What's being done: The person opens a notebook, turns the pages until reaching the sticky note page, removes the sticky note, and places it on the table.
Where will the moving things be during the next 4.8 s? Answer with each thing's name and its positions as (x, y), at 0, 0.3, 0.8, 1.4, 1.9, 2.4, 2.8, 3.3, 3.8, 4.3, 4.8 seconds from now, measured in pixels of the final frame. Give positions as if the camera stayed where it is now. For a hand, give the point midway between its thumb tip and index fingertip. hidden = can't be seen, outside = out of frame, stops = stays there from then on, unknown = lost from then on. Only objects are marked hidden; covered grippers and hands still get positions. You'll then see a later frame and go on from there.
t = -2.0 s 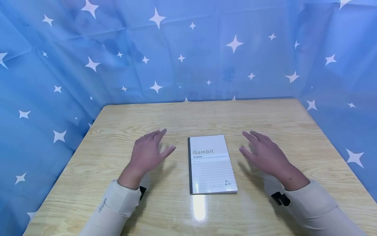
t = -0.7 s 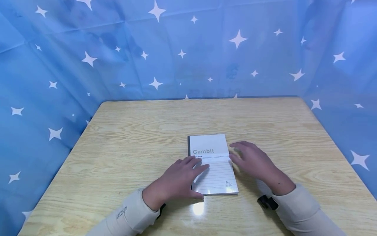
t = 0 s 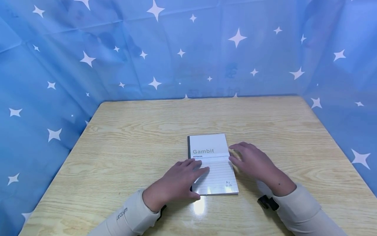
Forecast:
left hand: (209, 183) (209, 184) (208, 184) (209, 181) (208, 176) (208, 174) (210, 175) (212, 176) (209, 169) (203, 162) (196, 152)
right hand: (235, 153) (235, 153) (235, 153) (236, 154) (237, 153) (233, 157) (231, 161) (231, 159) (233, 165) (234, 169) (235, 170)

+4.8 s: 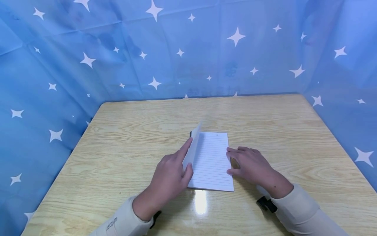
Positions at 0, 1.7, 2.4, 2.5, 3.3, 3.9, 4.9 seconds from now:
white Gambit notebook: (207, 160) (193, 157) stops
left hand: (195, 152) (185, 164) (189, 163) (189, 164) (192, 166) (198, 169) unknown

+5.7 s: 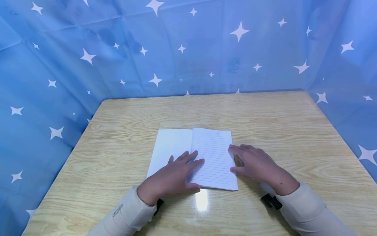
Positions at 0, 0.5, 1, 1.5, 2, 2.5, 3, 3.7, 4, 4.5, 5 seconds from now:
left hand: (207, 175) (203, 174) (202, 173) (202, 179) (203, 177) (200, 174) (195, 169) (183, 158) (178, 154) (175, 158) (175, 163)

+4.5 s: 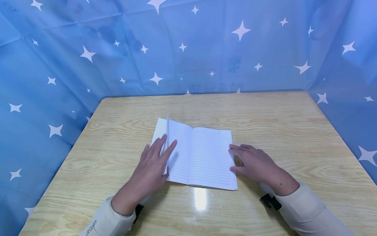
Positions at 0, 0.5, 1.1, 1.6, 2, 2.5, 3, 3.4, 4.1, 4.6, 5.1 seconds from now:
left hand: (175, 157) (175, 162) (177, 164) (187, 161) (190, 165) (193, 165) (200, 167) (204, 169) (208, 169) (208, 173) (207, 173)

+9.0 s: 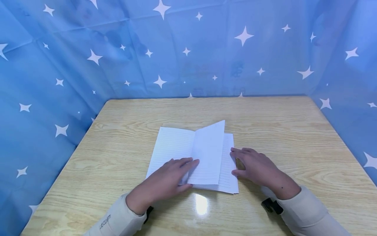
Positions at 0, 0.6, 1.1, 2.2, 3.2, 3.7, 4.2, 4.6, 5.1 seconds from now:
left hand: (200, 174) (192, 167) (184, 164) (171, 157) (173, 165) (180, 164) (189, 162) (194, 161) (207, 169)

